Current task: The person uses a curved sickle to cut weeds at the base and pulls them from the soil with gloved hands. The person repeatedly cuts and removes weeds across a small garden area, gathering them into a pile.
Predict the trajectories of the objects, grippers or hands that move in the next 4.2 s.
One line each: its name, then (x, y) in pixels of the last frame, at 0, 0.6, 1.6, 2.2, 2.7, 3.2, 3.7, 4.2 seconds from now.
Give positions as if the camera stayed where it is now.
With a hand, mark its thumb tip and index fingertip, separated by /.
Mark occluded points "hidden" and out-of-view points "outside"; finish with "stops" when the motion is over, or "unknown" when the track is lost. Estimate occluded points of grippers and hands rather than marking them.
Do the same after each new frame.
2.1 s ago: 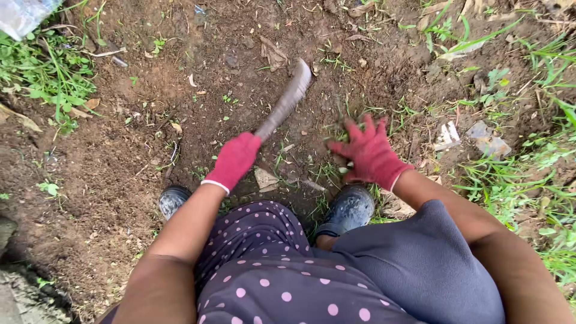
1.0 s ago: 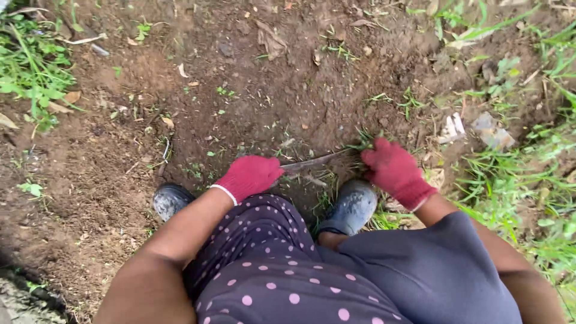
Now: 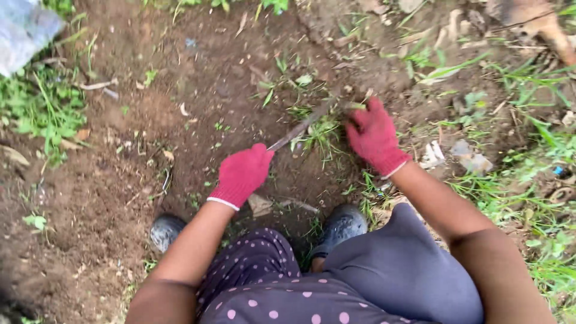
curved sickle: (300, 129) (394, 69) (408, 96) (406, 150) (368, 107) (402, 59) (427, 108) (440, 63)
left hand: (271, 153)/(257, 161) (369, 108)/(373, 88) (378, 120)/(387, 105) (381, 144)/(413, 145) (332, 136)/(342, 126) (365, 104)/(369, 95) (383, 125)/(402, 111) (403, 107)/(411, 85)
right hand: (345, 124)/(348, 119) (427, 101)/(425, 108) (441, 144)/(436, 142) (482, 134)/(481, 141) (485, 133)/(479, 144) (489, 133)/(486, 141) (509, 135)/(501, 143) (519, 144)/(512, 150)

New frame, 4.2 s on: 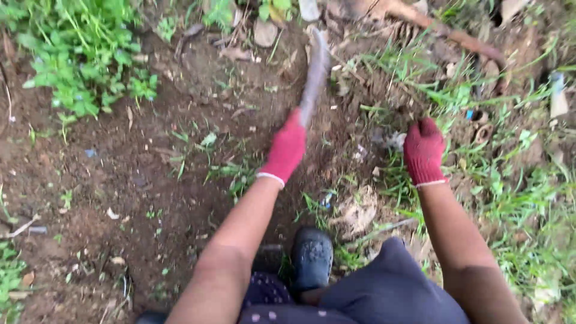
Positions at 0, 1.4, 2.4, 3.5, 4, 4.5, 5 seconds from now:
curved sickle: (313, 83) (261, 149) (247, 156) (278, 239) (294, 214) (282, 243) (293, 225)
left hand: (304, 130)/(299, 110) (239, 185)/(242, 171) (229, 200)/(230, 182) (263, 254)/(273, 238) (260, 222)/(297, 214) (272, 254)/(267, 250) (253, 256)/(271, 237)
right hand: (414, 121)/(413, 127) (326, 184)/(336, 152) (314, 203)/(314, 203) (365, 226)/(361, 213) (369, 238)/(367, 222) (373, 238)/(370, 224) (345, 236)/(347, 210)

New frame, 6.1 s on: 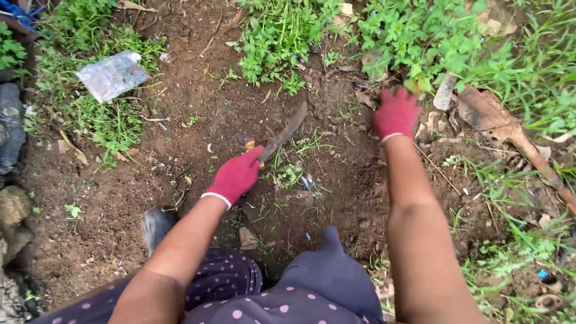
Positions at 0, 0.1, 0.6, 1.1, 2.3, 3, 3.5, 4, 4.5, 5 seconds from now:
curved sickle: (284, 135) (284, 143) (195, 91) (199, 16) outside outside outside (230, 35) (229, 43) (231, 24)
bunch of leafy green weeds: (277, 43) (277, 43) (277, 43) (277, 43) (277, 31) (274, 32) (277, 27) (270, 21) (294, 42) (297, 36)
left hand: (258, 163)/(266, 152) (259, 162)/(268, 156) (159, 100)/(177, 100) (187, 44)/(195, 36) (219, 10)/outside (211, 18)/(218, 5) outside/(213, 13) (218, 52)/(225, 42) (211, 82)/(218, 76) (215, 43)/(223, 33)
right hand: (379, 109)/(382, 97) (391, 114)/(383, 99) (303, 121)/(307, 107) (258, 143)/(262, 124) (260, 0)/outside (257, 8)/(260, 5) (258, 32)/(259, 30) (246, 38)/(258, 36) (269, 54)/(267, 46) (280, 47)/(280, 43)

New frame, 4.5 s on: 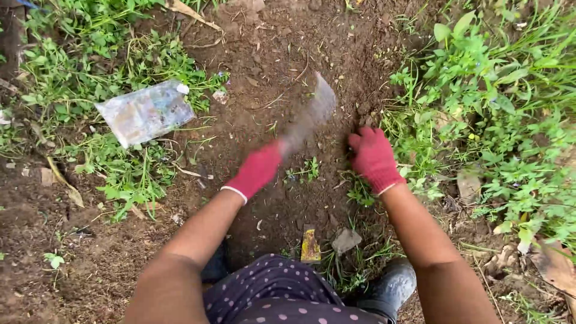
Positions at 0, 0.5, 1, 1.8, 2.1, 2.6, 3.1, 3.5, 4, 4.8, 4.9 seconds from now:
curved sickle: (304, 122) (331, 128) (292, 61) (346, 116) (342, 129) (330, 69) (332, 154) (334, 160) (337, 103) (344, 140) (343, 137)
bunch of leafy green weeds: (392, 162) (400, 160) (398, 167) (390, 161) (390, 164) (386, 171) (382, 179) (382, 193) (359, 227) stops
left hand: (271, 163)/(280, 155) (305, 145)/(314, 132) (291, 106)/(285, 89) (313, 134)/(324, 122) (316, 142)/(327, 134) (307, 115)/(305, 109) (310, 167)/(326, 159) (317, 169)/(331, 156) (322, 121)/(309, 116) (313, 156)/(316, 152) (309, 145)/(307, 147)
right hand: (350, 153)/(351, 143) (370, 156)/(369, 149) (368, 158)/(367, 149) (382, 134)/(385, 134) (377, 143)/(380, 141) (376, 154)/(378, 149) (370, 169)/(374, 170) (357, 211)/(355, 208) (353, 187)/(356, 185) (383, 145)/(388, 143) (384, 147)/(389, 146)

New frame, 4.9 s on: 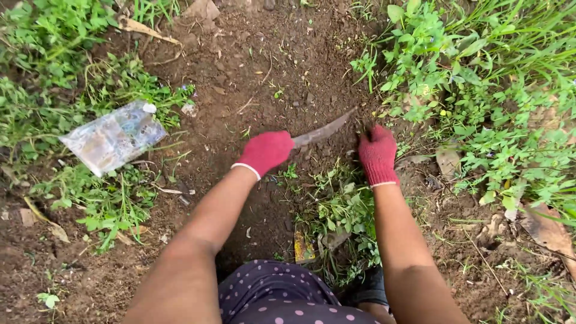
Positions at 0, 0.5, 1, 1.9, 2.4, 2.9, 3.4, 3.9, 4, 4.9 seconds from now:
curved sickle: (319, 133) (298, 79) (330, 166) (298, 121) (307, 156) (323, 122) (307, 163) (353, 180) (355, 153) (383, 117)
left hand: (287, 146)/(285, 148) (282, 127)/(280, 136) (297, 171)/(288, 176) (278, 154)/(265, 163) (278, 168)/(263, 174) (293, 155)/(288, 162) (277, 172)/(260, 178) (331, 188)/(314, 193) (332, 170)/(309, 182) (356, 139)/(337, 144)
right hand: (362, 136)/(367, 134) (353, 166)/(354, 169) (341, 196)/(334, 195) (309, 223)/(305, 219) (305, 222)/(306, 217) (304, 222)/(303, 217) (344, 214)/(336, 194) (396, 170)/(389, 159) (409, 152)/(405, 141) (435, 185)/(439, 196)

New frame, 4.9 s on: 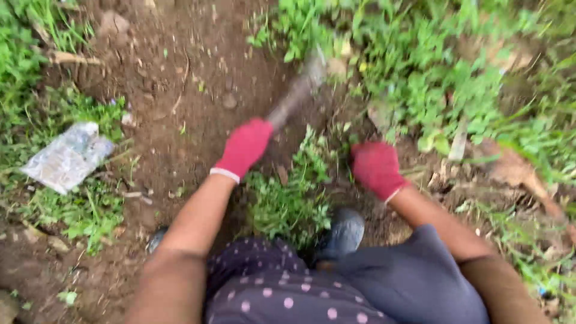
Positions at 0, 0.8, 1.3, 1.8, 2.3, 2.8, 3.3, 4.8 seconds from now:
curved sickle: (295, 97) (312, 144) (304, 76) (343, 147) (331, 146) (320, 111) (365, 84) (348, 107)
tall broadleaf weed clump: (432, 90) (432, 90) (432, 90) (432, 90) (435, 77) (450, 70) (455, 97) (470, 59)
left hand: (272, 125)/(259, 134) (296, 160)/(282, 171) (301, 116)/(298, 134) (316, 161)/(313, 162) (306, 163)/(296, 168) (305, 140)/(294, 144) (334, 103)/(336, 102) (319, 122)/(326, 112)
right hand: (356, 154)/(362, 163) (342, 135)/(343, 131) (374, 127)/(375, 125) (381, 172)/(382, 177) (364, 112)/(357, 106) (388, 72)/(388, 77) (405, 128)/(401, 128) (407, 84)/(420, 70)

